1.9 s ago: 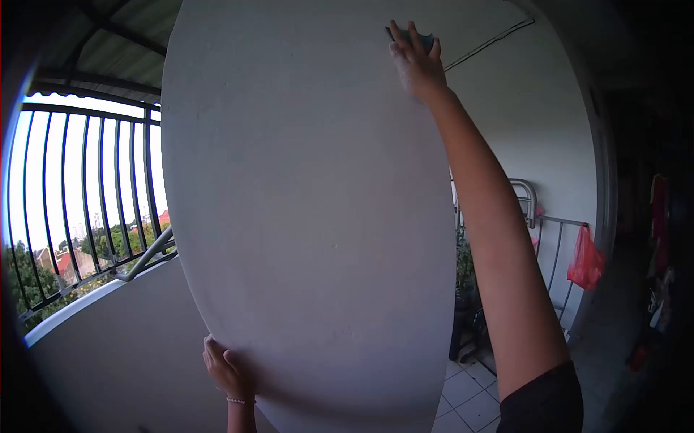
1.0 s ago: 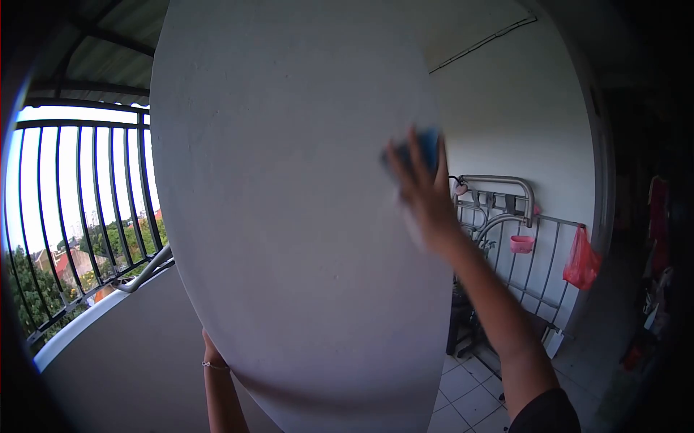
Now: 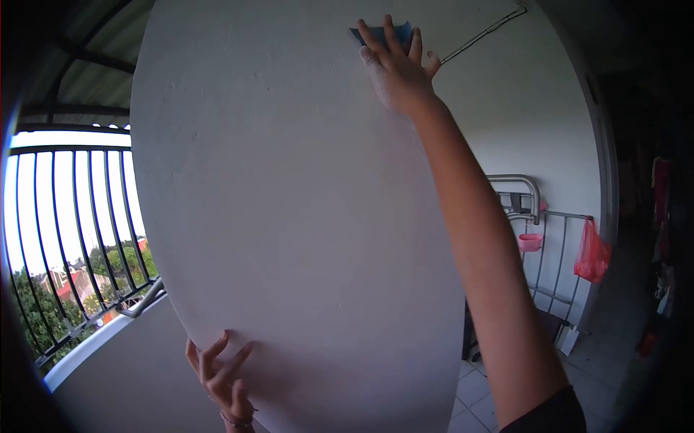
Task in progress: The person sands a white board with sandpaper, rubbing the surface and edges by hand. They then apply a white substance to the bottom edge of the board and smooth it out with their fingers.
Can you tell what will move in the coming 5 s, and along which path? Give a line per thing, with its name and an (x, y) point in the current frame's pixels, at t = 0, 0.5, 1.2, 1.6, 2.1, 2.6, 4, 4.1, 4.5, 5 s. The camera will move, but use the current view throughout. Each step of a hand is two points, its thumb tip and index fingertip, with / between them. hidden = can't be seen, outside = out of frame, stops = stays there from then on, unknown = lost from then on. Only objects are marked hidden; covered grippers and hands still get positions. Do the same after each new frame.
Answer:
blue sandpaper sheet: (382, 39) (371, 43) (521, 320) (540, 353) (493, 364) (430, 356) (472, 393) (493, 386) (503, 382) (444, 403)
left hand: (240, 378)/(239, 344) (232, 392)/(236, 352) (378, 168)/(347, 115) (482, 233)/(467, 195) (428, 370)/(424, 346) (318, 418)/(297, 400) (350, 174)/(331, 114) (310, 152)/(290, 95) (201, 201)/(170, 159) (305, 428)/(278, 413)
right hand: (366, 56)/(363, 24) (358, 66)/(352, 33) (525, 333)/(524, 314) (551, 354)/(543, 348) (489, 391)/(482, 374) (429, 378)/(406, 377) (459, 409)/(475, 377) (485, 395)/(502, 361) (502, 390)/(513, 359) (446, 426)/(460, 388)

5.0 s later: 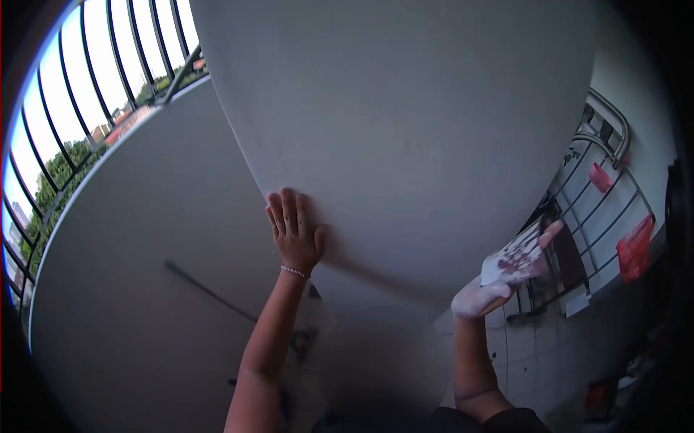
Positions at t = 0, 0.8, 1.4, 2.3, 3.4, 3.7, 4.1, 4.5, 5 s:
blue sandpaper sheet: (515, 258) (567, 333) (510, 404) (425, 343) (414, 333) (423, 317) (414, 334) (419, 326) (430, 323)
left hand: (322, 226)/(295, 195) (402, 268)/(428, 265) (421, 304)/(443, 304) (393, 331)/(404, 329) (374, 320)/(381, 314) stops
right hand: (506, 294)/(538, 248) (574, 342)/(590, 323) (516, 410)/(522, 402) (422, 347)/(431, 339) (408, 330)/(418, 326) (421, 329)/(430, 320) (420, 329)/(422, 328) (413, 329)/(422, 325) (421, 324)/(434, 320)

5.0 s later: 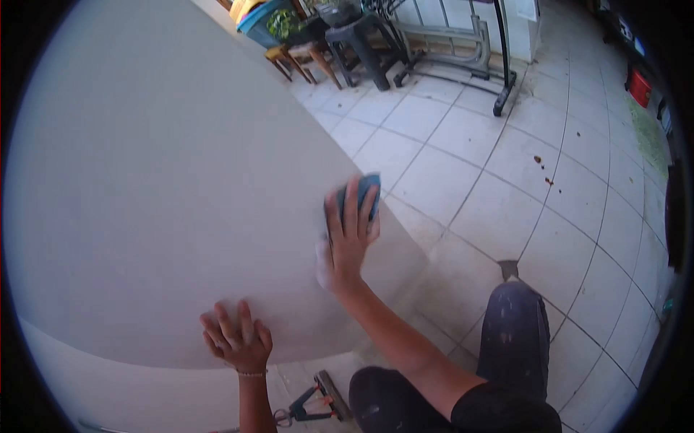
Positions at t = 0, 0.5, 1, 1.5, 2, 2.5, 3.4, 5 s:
blue sandpaper sheet: (354, 206) (386, 218) (406, 257) (385, 246) (254, 136) (363, 230) (415, 285) (401, 273)
left hand: (253, 323)/(235, 300) (253, 323)/(235, 301) (255, 324)/(236, 301) (254, 325)/(238, 302) (257, 324)/(240, 303) (258, 325)/(243, 304) (390, 229)/(392, 192) (324, 317)/(319, 298)
right hand: (334, 233)/(355, 191) (369, 224)/(388, 204) (402, 250)/(410, 253) (361, 263)/(356, 248) (256, 213)/(214, 177) (339, 260)/(326, 246) (410, 285)/(412, 290) (397, 269)/(410, 263)

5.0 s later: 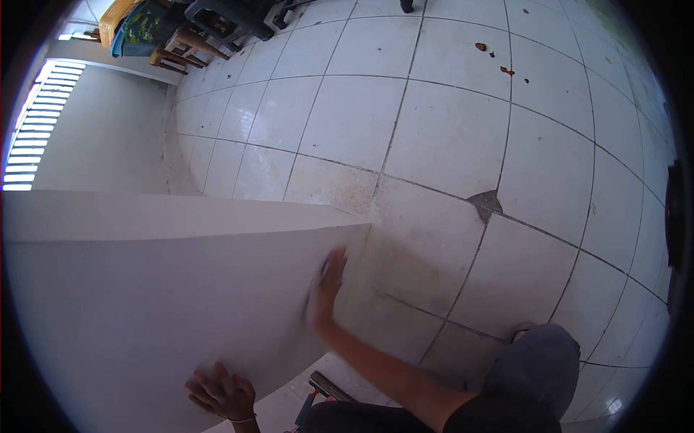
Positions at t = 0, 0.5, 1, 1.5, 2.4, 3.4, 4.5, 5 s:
blue sandpaper sheet: (327, 267) (358, 230) (356, 233) (319, 242) (362, 245) (308, 225) (272, 259) (179, 309)
right hand: (318, 266)/(337, 248) (355, 227)/(369, 212) (353, 231)/(367, 214) (334, 248)/(334, 223) (346, 249)/(353, 229) (294, 259)/(296, 231) (283, 274)/(265, 259) (215, 321)/(184, 299)

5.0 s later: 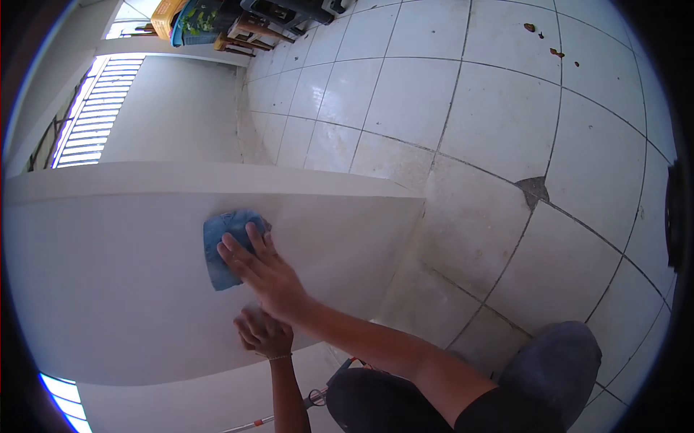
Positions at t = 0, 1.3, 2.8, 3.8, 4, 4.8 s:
blue sandpaper sheet: (236, 248) (277, 264) (187, 254) (303, 285) (290, 290) (283, 261)
left hand: (276, 318)/(258, 304) (218, 351)/(207, 336) (225, 358)/(205, 342) (223, 355)/(205, 339) (224, 355)/(206, 339) (210, 381)/(193, 376)
right hand: (264, 261)/(241, 239) (285, 277)/(255, 260) (198, 279)/(177, 255) (301, 301)/(281, 295) (291, 304)/(274, 294) (283, 258)/(272, 281)

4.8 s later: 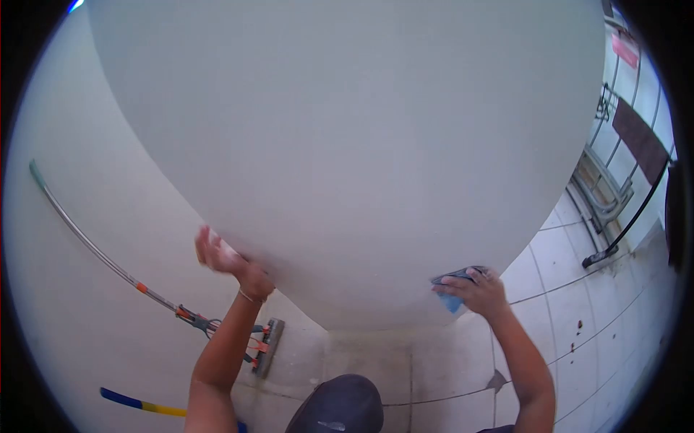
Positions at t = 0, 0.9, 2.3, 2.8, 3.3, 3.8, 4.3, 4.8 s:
blue sandpaper sheet: (457, 287) (402, 278) (430, 284) (355, 284) (291, 276) (390, 241) (416, 204) (356, 245)
left hand: (243, 264)/(225, 232) (245, 225)/(267, 212) (257, 218)/(281, 208) (259, 221)/(283, 214) (219, 233)/(222, 209) (278, 249)/(256, 208) (279, 240)/(237, 205) (270, 247)/(232, 214)
right hand: (450, 281)/(425, 281) (405, 273)/(367, 272) (443, 270)/(395, 281) (373, 280)/(329, 281) (315, 271)/(269, 273) (358, 255)/(361, 229) (379, 236)/(384, 195) (370, 267)/(340, 237)

